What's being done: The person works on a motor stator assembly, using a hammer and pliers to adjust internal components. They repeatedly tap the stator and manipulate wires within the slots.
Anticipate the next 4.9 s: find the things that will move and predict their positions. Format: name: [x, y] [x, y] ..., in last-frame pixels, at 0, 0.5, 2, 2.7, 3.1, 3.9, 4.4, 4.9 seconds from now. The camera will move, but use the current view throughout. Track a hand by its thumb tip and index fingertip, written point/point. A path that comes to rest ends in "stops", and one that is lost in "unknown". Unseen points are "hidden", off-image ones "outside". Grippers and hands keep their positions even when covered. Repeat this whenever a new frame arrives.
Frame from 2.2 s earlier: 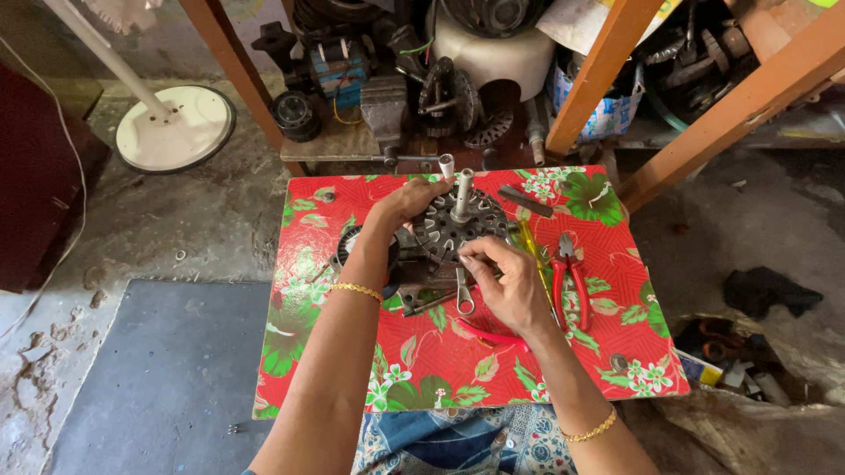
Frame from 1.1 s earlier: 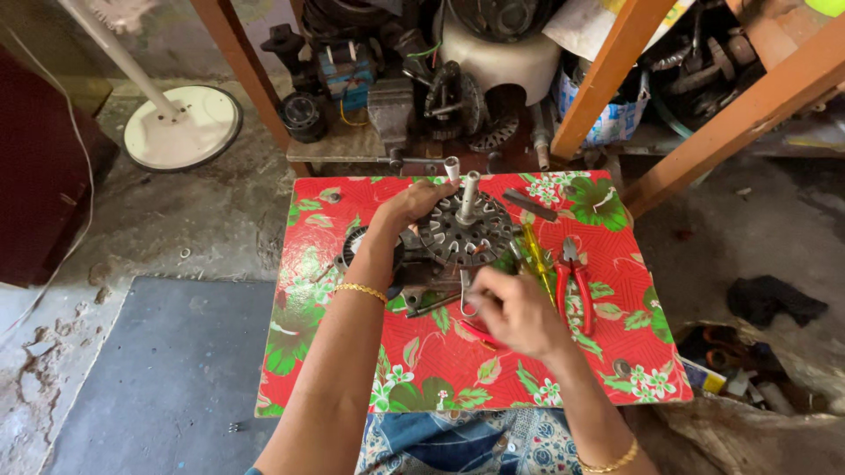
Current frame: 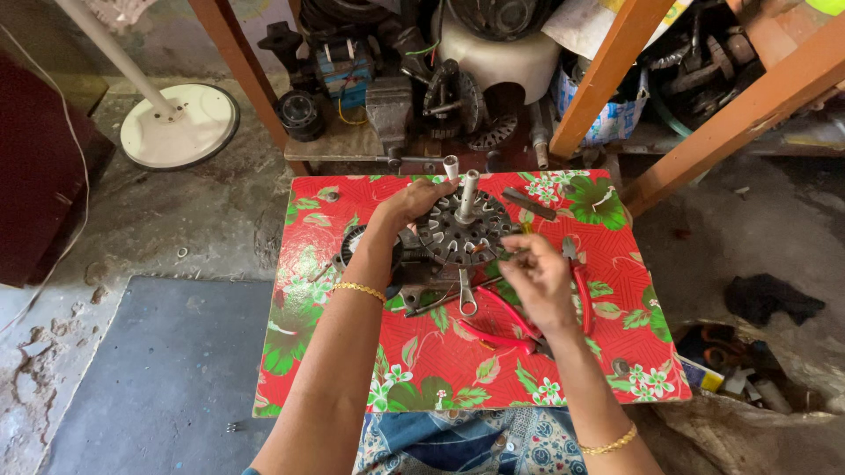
right hand: [505, 260]/[509, 240] [485, 272]/[482, 258] [478, 213]/[480, 228] [482, 260]/[479, 249] [477, 246]/[484, 241] [494, 246]/[490, 242] stops

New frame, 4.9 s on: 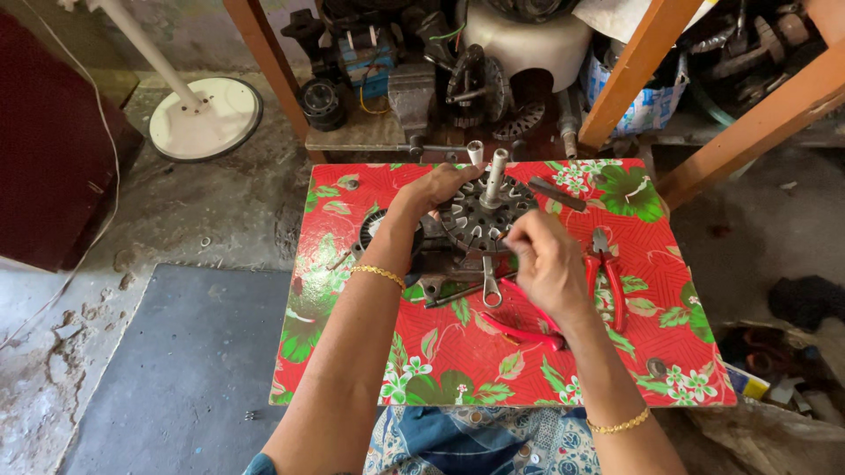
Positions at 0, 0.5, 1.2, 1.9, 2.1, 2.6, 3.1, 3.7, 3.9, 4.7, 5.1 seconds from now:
left hand: [484, 165]/[472, 192] [485, 165]/[473, 190] [485, 164]/[472, 188] [485, 167]/[473, 192] [483, 166]/[472, 191] [486, 166]/[474, 190] [484, 162]/[473, 187] [486, 163]/[469, 178] [486, 161]/[466, 178] [483, 165]/[475, 169] [478, 166]/[460, 184]
right hand: [516, 236]/[520, 234] [525, 227]/[527, 217] [524, 243]/[525, 241] [568, 228]/[575, 229] [559, 215]/[566, 219] [502, 239]/[513, 226] [482, 246]/[492, 219] [505, 226]/[504, 220] [507, 229]/[506, 227] [522, 251]/[528, 247] [531, 218]/[531, 222]

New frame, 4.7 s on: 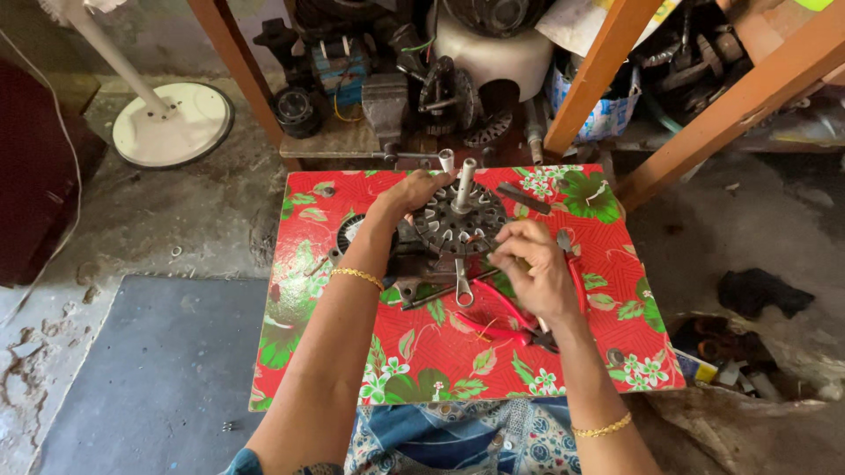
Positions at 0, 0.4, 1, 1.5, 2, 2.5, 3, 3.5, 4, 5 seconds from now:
left hand: [457, 175]/[450, 178] [452, 176]/[436, 192] [451, 176]/[435, 194] [454, 176]/[437, 198] [452, 178]/[439, 195] [453, 176]/[439, 193] [452, 175]/[440, 197] [453, 176]/[443, 193] [455, 174]/[445, 201] [455, 174]/[449, 196]
right hand: [494, 255]/[499, 251] [501, 224]/[501, 228] [502, 268]/[505, 277] [514, 229]/[519, 244] [503, 233]/[505, 241] [537, 258]/[533, 246] [499, 279]/[504, 220] [469, 254]/[468, 236] [470, 239]/[477, 236] [469, 234]/[479, 232]

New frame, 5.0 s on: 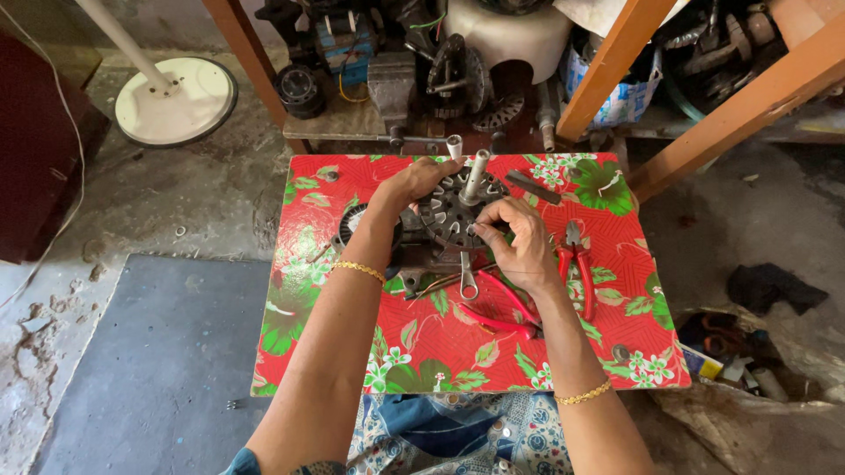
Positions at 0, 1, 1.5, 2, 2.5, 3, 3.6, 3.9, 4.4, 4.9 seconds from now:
left hand: [463, 163]/[456, 186] [466, 162]/[454, 189] [465, 165]/[456, 186] [465, 164]/[456, 187] [464, 163]/[457, 185] [464, 165]/[458, 173] [463, 160]/[450, 184] [465, 163]/[458, 183] [465, 162]/[459, 179] [464, 159]/[459, 168]

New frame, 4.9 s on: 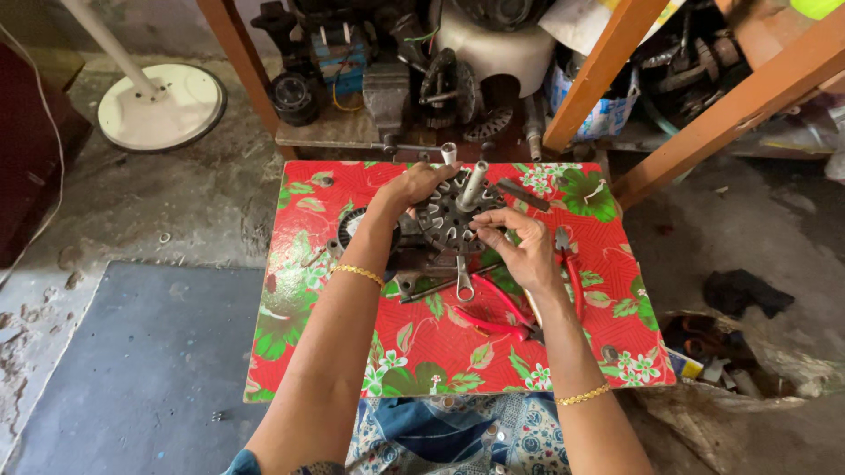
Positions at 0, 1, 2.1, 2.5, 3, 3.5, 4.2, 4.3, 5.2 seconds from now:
spool of copper wire: [360, 234] [378, 235] [444, 268] [411, 236] [464, 312] [419, 248] [365, 238] [366, 237] [366, 230]
left hand: [456, 169]/[450, 177] [401, 258]/[383, 200] [420, 296]/[428, 221] [375, 244]/[366, 184] [427, 307]/[443, 241] [424, 261]/[386, 212] [391, 254]/[377, 210] [390, 248]/[375, 208] [420, 162]/[408, 166]
right hand: [479, 232]/[479, 221] [540, 219]/[535, 202] [478, 235]/[472, 244] [444, 296]/[431, 302] [463, 252]/[461, 252] [448, 299]/[437, 297] [449, 259]/[459, 257] [453, 261]/[461, 260] [467, 266]/[472, 255]

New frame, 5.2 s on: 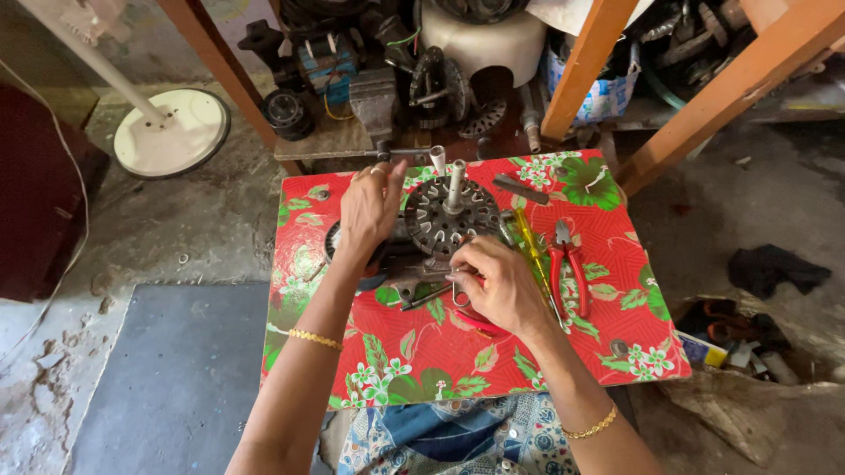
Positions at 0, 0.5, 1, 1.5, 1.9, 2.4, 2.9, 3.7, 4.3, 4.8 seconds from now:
left hand: [402, 172]/[392, 176] [418, 164]/[413, 172] [428, 178]/[422, 196] [437, 176]/[423, 188] [434, 174]/[423, 184] [432, 175]/[424, 183] [434, 174]/[423, 188] [434, 172]/[424, 180] stops
right hand: [454, 276]/[458, 265] [455, 260]/[456, 250] [452, 261]/[457, 255] [454, 266]/[459, 260] [475, 266]/[483, 267] [484, 251]/[486, 256] [486, 245]/[491, 249] [488, 250]/[497, 242] [445, 207]/[458, 190] [441, 181]/[440, 198]

